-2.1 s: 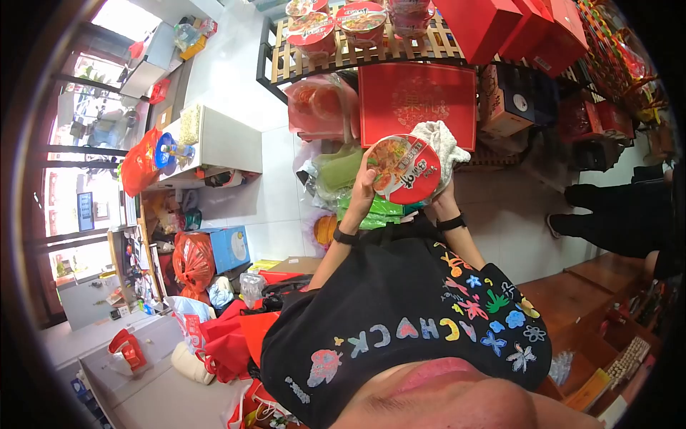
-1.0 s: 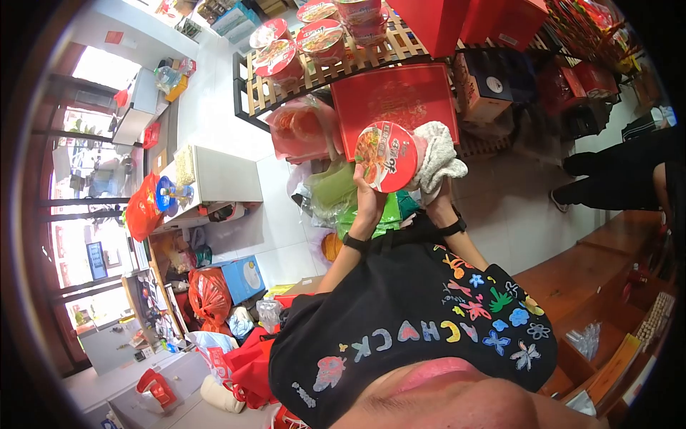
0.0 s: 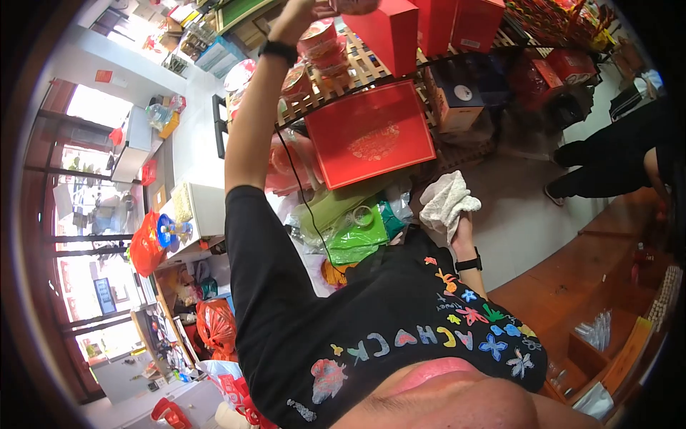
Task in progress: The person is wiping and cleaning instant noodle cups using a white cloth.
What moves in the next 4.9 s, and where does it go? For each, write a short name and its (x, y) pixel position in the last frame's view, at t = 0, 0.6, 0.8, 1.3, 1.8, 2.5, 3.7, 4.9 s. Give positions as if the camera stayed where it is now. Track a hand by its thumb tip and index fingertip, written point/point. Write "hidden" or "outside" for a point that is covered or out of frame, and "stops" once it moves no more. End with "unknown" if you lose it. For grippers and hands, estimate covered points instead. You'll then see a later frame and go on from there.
white cloth: (448, 203) (465, 199) (457, 196) (452, 198) (448, 194) (466, 163) (333, 212) (373, 210)
red instant noodle cup: (356, 5) outside (384, 0) outside outside outside hidden hidden
red instant noodle cup: (319, 41) (319, 41) (319, 41) (319, 41) (314, 30) (334, 92) hidden (361, 231)
left hand: outside outside outside outside (329, 42)/(292, 26) (338, 117)/(303, 87) (347, 237)/(344, 196) (338, 220)/(355, 215)
right hand: (463, 202)/(456, 194) (480, 199)/(474, 191) (475, 197)/(467, 188) (469, 198)/(461, 190) (462, 192)/(457, 185) (477, 171)/(473, 158) (350, 229)/(327, 216) (376, 209)/(369, 203)

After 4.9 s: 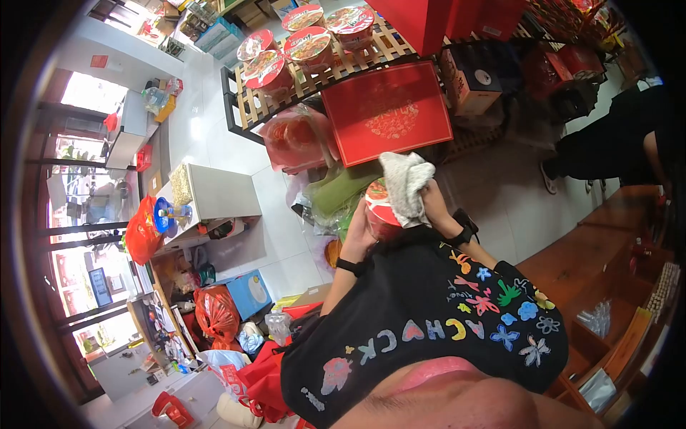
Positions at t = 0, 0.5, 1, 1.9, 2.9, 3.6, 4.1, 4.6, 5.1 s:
white cloth: (406, 184) (404, 180) (380, 180) (403, 166) (401, 169) (384, 186) (382, 194) (362, 163) (386, 158)
red instant noodle cup: (384, 208) (380, 203) (352, 189) (363, 173) (343, 176) (341, 204) (329, 191) (324, 179) (355, 194)
left hand: (367, 194)/(385, 189) (361, 207)/(369, 196) (367, 194)/(341, 178) (358, 187)/(342, 162) (354, 214)/(310, 158) (339, 234)/(313, 175) (305, 211)/(306, 187) (345, 192)/(305, 173) (331, 210)/(328, 173)
right hand: (410, 183)/(402, 177) (413, 170)/(396, 169) (386, 201)/(378, 176) (395, 174)/(393, 147) (409, 160)/(383, 158) (375, 190)/(357, 174) (378, 178)/(363, 175) (350, 193)/(343, 163) (380, 156)/(369, 153)

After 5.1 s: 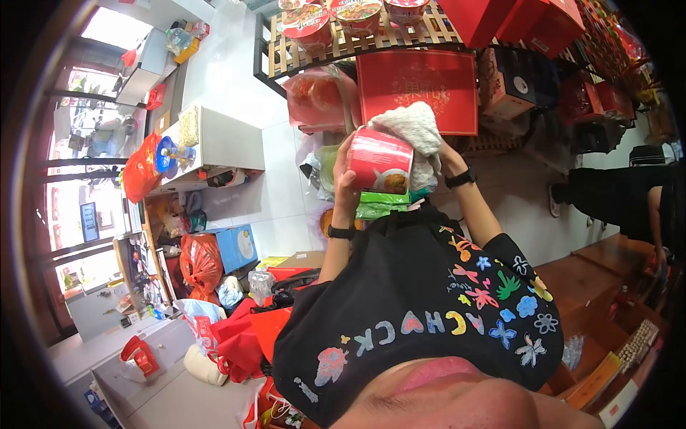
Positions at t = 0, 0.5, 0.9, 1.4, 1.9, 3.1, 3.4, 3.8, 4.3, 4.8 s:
white cloth: (416, 134) (415, 163) (442, 150) (445, 142) (432, 180) (474, 172) (491, 184) (498, 188) (511, 197) (510, 195)
red instant noodle cup: (381, 162) (380, 131) (391, 122) (403, 150) (405, 146) (484, 116) (541, 49) outside outside outside
left hand: (353, 172)/(355, 134) (380, 159)/(344, 118) (408, 160)/(363, 123) (387, 171)/(375, 129) (405, 171)/(391, 126) (491, 150)/(502, 112) (569, 79)/(579, 47) unknown
right hand: (411, 131)/(399, 125) (419, 143)/(402, 141) (464, 142)/(437, 128) (450, 141)/(432, 136) (435, 163)/(419, 162) (501, 169)/(484, 162) (512, 183)/(499, 173) (520, 190)/(510, 180) (528, 204)/(521, 192) (528, 201)/(521, 191)

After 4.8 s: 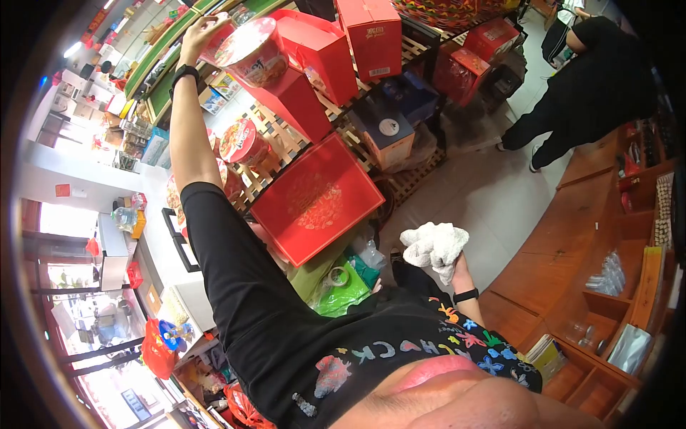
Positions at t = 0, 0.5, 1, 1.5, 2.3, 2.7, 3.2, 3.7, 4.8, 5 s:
white cloth: (434, 248) (427, 244) (408, 244) (396, 259) (384, 216) (348, 269) (332, 300) (340, 320) (332, 305) (335, 313)
red instant noodle cup: (218, 43) (222, 33) (220, 65) (220, 65) hidden hidden hidden hidden hidden hidden
red instant noodle cup: (243, 144) (243, 144) (243, 144) (246, 141) (283, 221) (305, 266) (308, 287) (314, 323) (300, 311) (306, 309)
left hand: (225, 22)/(215, 16) (220, 19)/(220, 19) (209, 102)/(198, 104) (252, 156)/(235, 120) (265, 274)/(237, 201) (298, 319)/(258, 266) (306, 339)/(267, 289) (276, 360)/(276, 312) (302, 353)/(262, 318) (277, 342)/(285, 314)
right hand: (455, 240)/(443, 234) (446, 236)/(434, 231) (427, 230)/(412, 227) (414, 242)/(400, 241) (409, 224)/(395, 213) (343, 277)/(335, 267) (326, 305)/(311, 290) (328, 323)/(312, 310) (315, 316)/(311, 299) (327, 321)/(320, 304)

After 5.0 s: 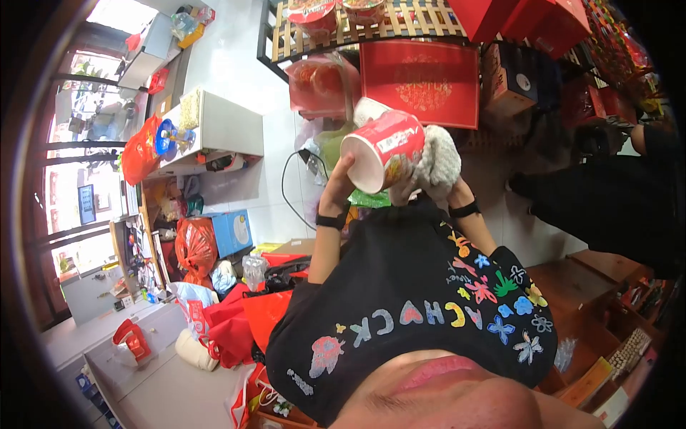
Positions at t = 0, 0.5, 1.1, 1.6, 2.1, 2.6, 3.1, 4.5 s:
white cloth: (434, 163) (418, 149) (413, 139) (417, 134) (422, 149) (429, 155) (431, 157) (392, 143)
red instant noodle cup: (383, 150) (375, 146) (370, 123) (373, 144) (375, 154) (385, 141) (381, 142) (356, 158)
left hand: (349, 153)/(363, 139) (343, 144)/(359, 137) (358, 130)/(363, 119) (341, 139)/(364, 130) (346, 159)/(360, 151) (339, 137)/(361, 125) (352, 135)/(369, 128) (338, 149)/(360, 138)
right hand: (419, 166)/(424, 146) (389, 154)/(396, 136) (385, 142)/(389, 115) (402, 123)/(398, 97) (412, 161)/(404, 134) (413, 160)/(409, 133) (413, 160)/(410, 133) (380, 167)/(369, 148)

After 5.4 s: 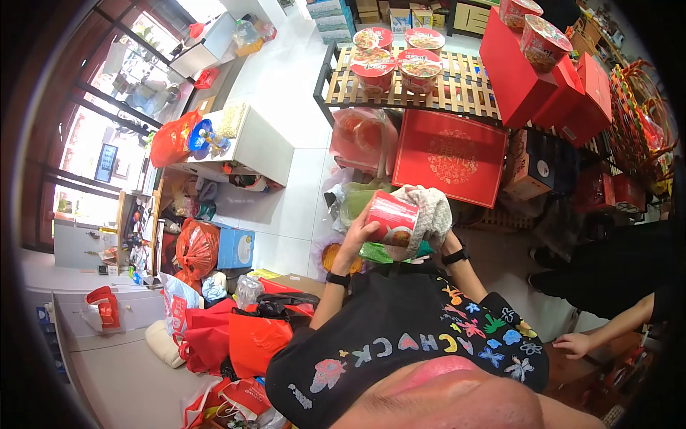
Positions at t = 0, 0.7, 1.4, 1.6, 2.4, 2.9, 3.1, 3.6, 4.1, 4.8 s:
white cloth: (429, 217) (408, 223) (421, 237) (417, 241) (431, 233) (443, 210) (427, 201) (413, 220) (406, 229) (388, 227)
red instant noodle cup: (392, 223) (381, 226) (387, 220) (388, 210) (398, 203) (388, 204) (390, 207) (378, 220) hidden hidden
left hand: (377, 221)/(379, 198) (380, 228)/(377, 205) (370, 226)/(370, 198) (378, 223)/(368, 192) (385, 213)/(380, 194) (378, 212)/(374, 196) (395, 218)/(384, 196) (383, 221)/(382, 208) (378, 229)/(382, 220) unknown
right hand: (412, 199)/(406, 192) (401, 222)/(391, 208) (406, 228)/(400, 213) (404, 232)/(397, 219) (414, 228)/(416, 215) (429, 203)/(436, 187) (409, 224)/(407, 201) (400, 240)/(390, 213) (393, 244)/(376, 218) (382, 237)/(354, 223)

